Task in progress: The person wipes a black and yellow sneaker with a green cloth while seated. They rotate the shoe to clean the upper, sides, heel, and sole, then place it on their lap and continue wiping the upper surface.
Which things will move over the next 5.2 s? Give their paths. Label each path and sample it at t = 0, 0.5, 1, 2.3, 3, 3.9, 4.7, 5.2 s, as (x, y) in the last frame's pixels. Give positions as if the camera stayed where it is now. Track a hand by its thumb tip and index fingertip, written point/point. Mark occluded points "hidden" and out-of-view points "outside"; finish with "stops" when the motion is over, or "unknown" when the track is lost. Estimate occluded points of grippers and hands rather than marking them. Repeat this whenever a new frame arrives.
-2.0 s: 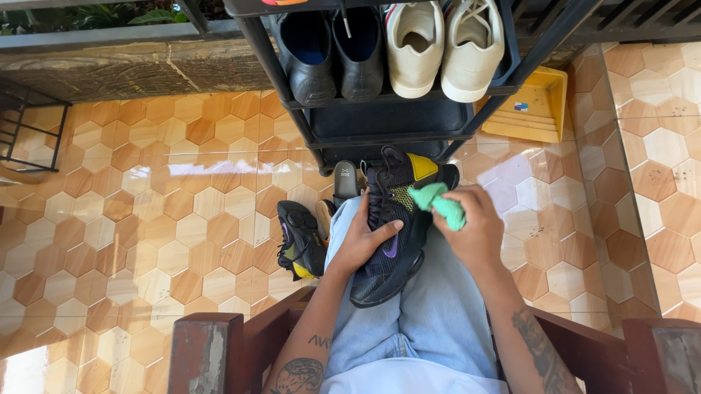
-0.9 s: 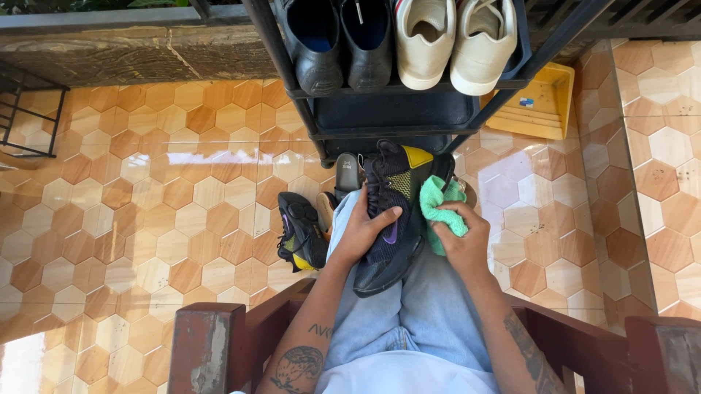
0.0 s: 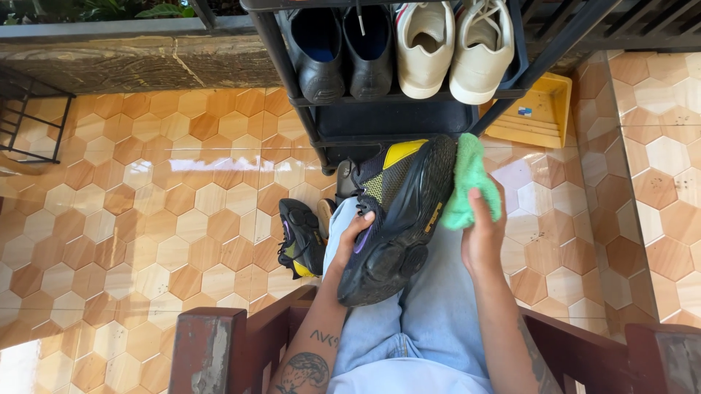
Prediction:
black and yellow sneaker: (398, 219) (407, 212) (438, 222) (455, 236) (410, 225) (410, 226) (406, 251) (413, 233)
green cloth: (470, 184) (450, 206) (394, 233) hidden (514, 208) (463, 163) (432, 213) (435, 175)
left hand: (377, 213)/(380, 197) (408, 225)/(367, 178) (382, 230)/(371, 182) (411, 220)/(424, 210) (379, 222)/(378, 200) (397, 228)/(344, 181) (403, 230)/(366, 177) (420, 242)/(374, 180)
right hand: (476, 186)/(483, 174) (433, 200)/(450, 178) (482, 183)/(455, 192) (475, 193)/(493, 174) (514, 233)/(527, 217) (455, 173)/(476, 153) (423, 239)/(426, 218) (428, 183)/(433, 165)

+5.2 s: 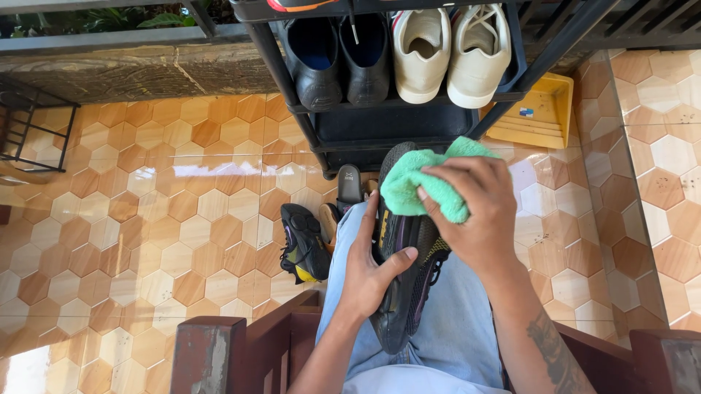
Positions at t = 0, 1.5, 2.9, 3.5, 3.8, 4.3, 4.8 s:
black and yellow sneaker: (409, 239) (428, 247) (413, 238) (429, 243) (412, 242) (429, 238) (430, 223)
green cloth: (429, 181) (444, 177) (442, 186) (458, 159) (444, 194) (463, 152) (478, 157)
left hand: (414, 249)/(370, 185) (439, 244)/(396, 192) (420, 239)/(375, 180) (430, 251)/(387, 184) (426, 247)/(379, 183) (431, 260)/(392, 188) (432, 258)/(385, 181)
right hand: (423, 189)/(427, 170) (445, 182)/(440, 167) (434, 203)/(426, 188) (453, 170)/(451, 156) (430, 221)/(431, 209) (459, 154)/(457, 135) (452, 160)/(467, 142)

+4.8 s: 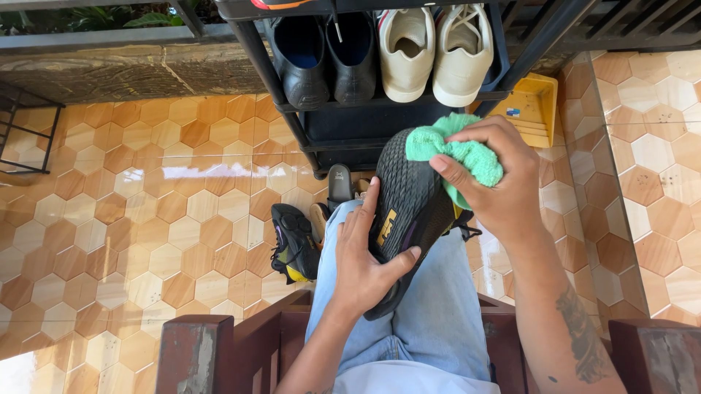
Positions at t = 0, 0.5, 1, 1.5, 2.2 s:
black and yellow sneaker: (412, 217) (387, 212) (360, 183) (368, 180) (405, 180)
green cloth: (457, 151) (500, 172) (473, 197) (474, 174) (510, 166)
left hand: (415, 251)/(369, 177) (360, 205)/(355, 181) (338, 199)/(326, 186) (369, 203)/(345, 186) (413, 265)/(416, 250)
right hand: (432, 154)/(446, 137) (493, 171)/(499, 166) (489, 204)/(468, 177) (477, 183)/(453, 150) (490, 156)/(473, 139)

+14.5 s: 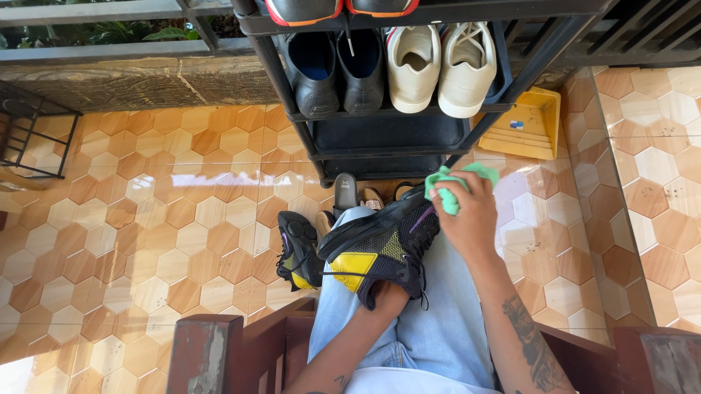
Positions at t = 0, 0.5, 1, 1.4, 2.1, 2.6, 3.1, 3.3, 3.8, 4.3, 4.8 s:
black and yellow sneaker: (383, 243) (385, 242) (388, 242) (395, 243) (393, 247) (393, 250) (398, 244) (400, 240) (405, 241) stops
green cloth: (453, 185) (442, 188) (455, 187) (461, 192) (460, 193) (458, 187) (437, 191) (434, 199) (435, 209) (422, 218) (424, 196)
left hand: (369, 281)/(375, 272) (404, 291)/(412, 279) (403, 305)/(409, 291) (384, 238)/(383, 229) (407, 209)/(396, 212) (401, 225)/(387, 205) (389, 208)/(385, 184) (384, 192)/(389, 179) (389, 196)/(390, 182) (390, 200)/(387, 178) (387, 202)/(383, 180)
right hand: (435, 193)/(438, 188) (422, 193)/(428, 189) (439, 191)/(445, 186) (446, 195)/(452, 190) (445, 194)/(453, 188) (444, 186)/(450, 181) (423, 190)/(432, 175) (417, 207)/(428, 177) (423, 215)/(424, 193) (406, 235)/(400, 223) (410, 212)/(409, 195)

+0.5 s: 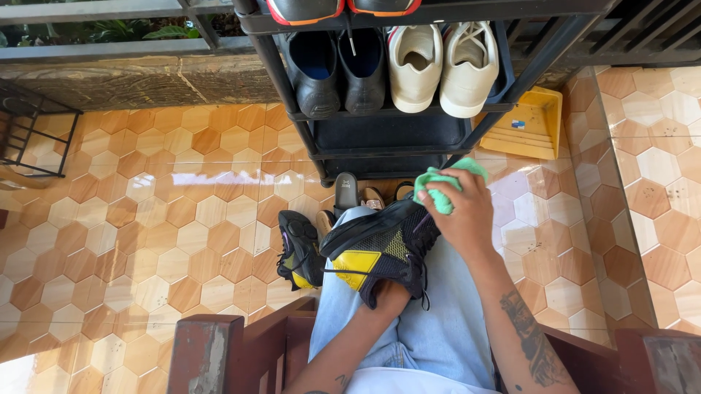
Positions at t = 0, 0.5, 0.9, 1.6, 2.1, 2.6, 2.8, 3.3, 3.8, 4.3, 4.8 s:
black and yellow sneaker: (386, 242) (389, 241) (396, 242) (394, 246) (394, 249) (399, 244) (401, 240) (407, 241) stops
green cloth: (444, 187) (457, 187) (463, 192) (462, 193) (460, 187) (439, 190) (436, 199) (437, 209) (424, 218) (426, 195) (416, 206)
left hand: (405, 291)/(413, 279) (404, 305)/(410, 291) (385, 237)/(384, 229) (409, 209)/(398, 212) (402, 225)/(389, 205) (391, 208)/(386, 183) (386, 191)/(391, 179) (390, 196)/(392, 181) (392, 200)/(389, 178) stops
right hand: (424, 193)/(430, 189) (441, 190)/(447, 185) (447, 194)/(454, 189) (447, 194)/(454, 188) (446, 185)/(452, 180) (425, 189)/(434, 174) (419, 206)/(430, 177) (425, 215)/(426, 193) (408, 235)/(401, 222) (412, 211)/(411, 194) (409, 223)/(402, 212)

